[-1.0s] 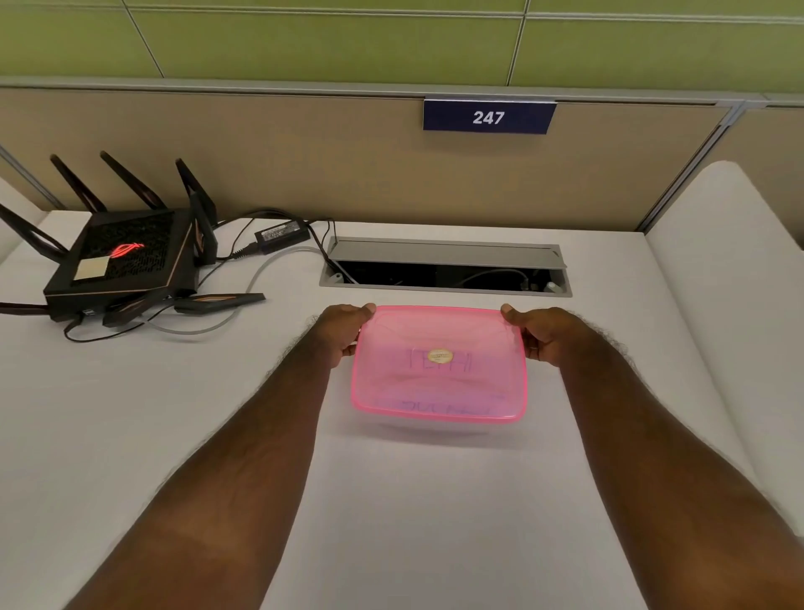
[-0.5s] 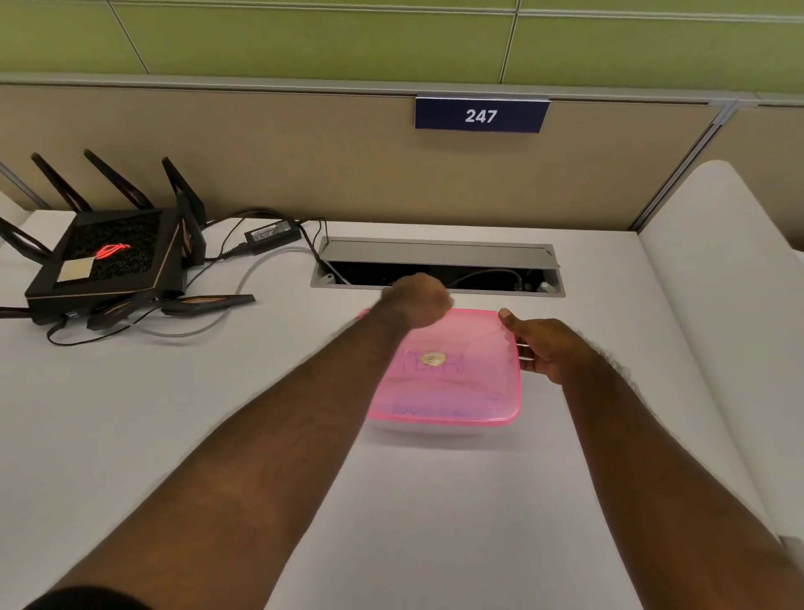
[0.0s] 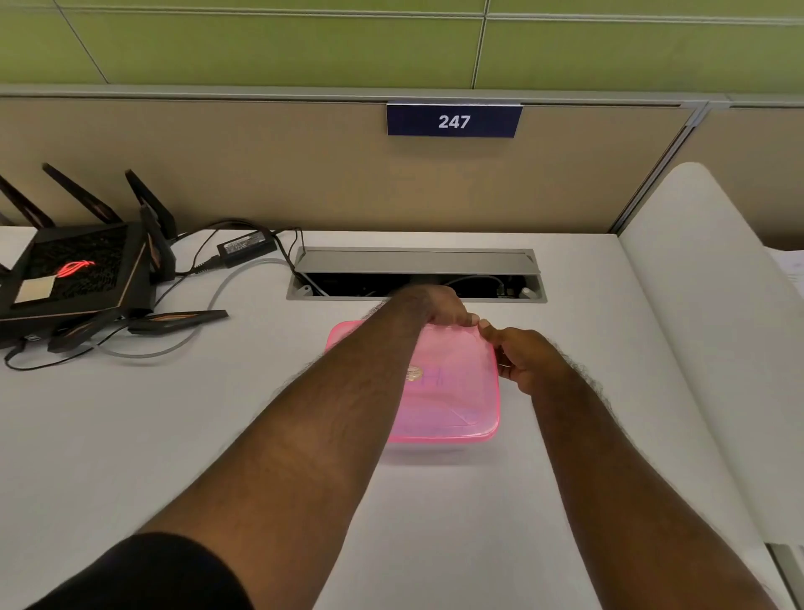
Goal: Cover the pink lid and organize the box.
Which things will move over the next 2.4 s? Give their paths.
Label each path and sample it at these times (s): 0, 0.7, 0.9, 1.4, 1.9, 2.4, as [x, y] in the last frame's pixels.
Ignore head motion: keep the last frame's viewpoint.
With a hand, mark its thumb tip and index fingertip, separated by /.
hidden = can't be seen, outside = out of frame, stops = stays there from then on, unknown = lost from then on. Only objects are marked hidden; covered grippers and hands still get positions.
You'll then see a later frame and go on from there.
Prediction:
plastic box with pink lid: [415, 381] [415, 378] [412, 379] [409, 381] [376, 421] [334, 518]
left hand: [478, 322]/[458, 327] [476, 317]/[464, 325] [453, 302]/[449, 299] [323, 390]/[322, 403] [279, 448]/[280, 455] [222, 564]/[218, 569]
right hand: [481, 323]/[481, 341] [484, 318]/[486, 337] [482, 321]/[481, 335] [489, 398]/[488, 401] [467, 446]/[467, 438] [440, 550]/[441, 530]

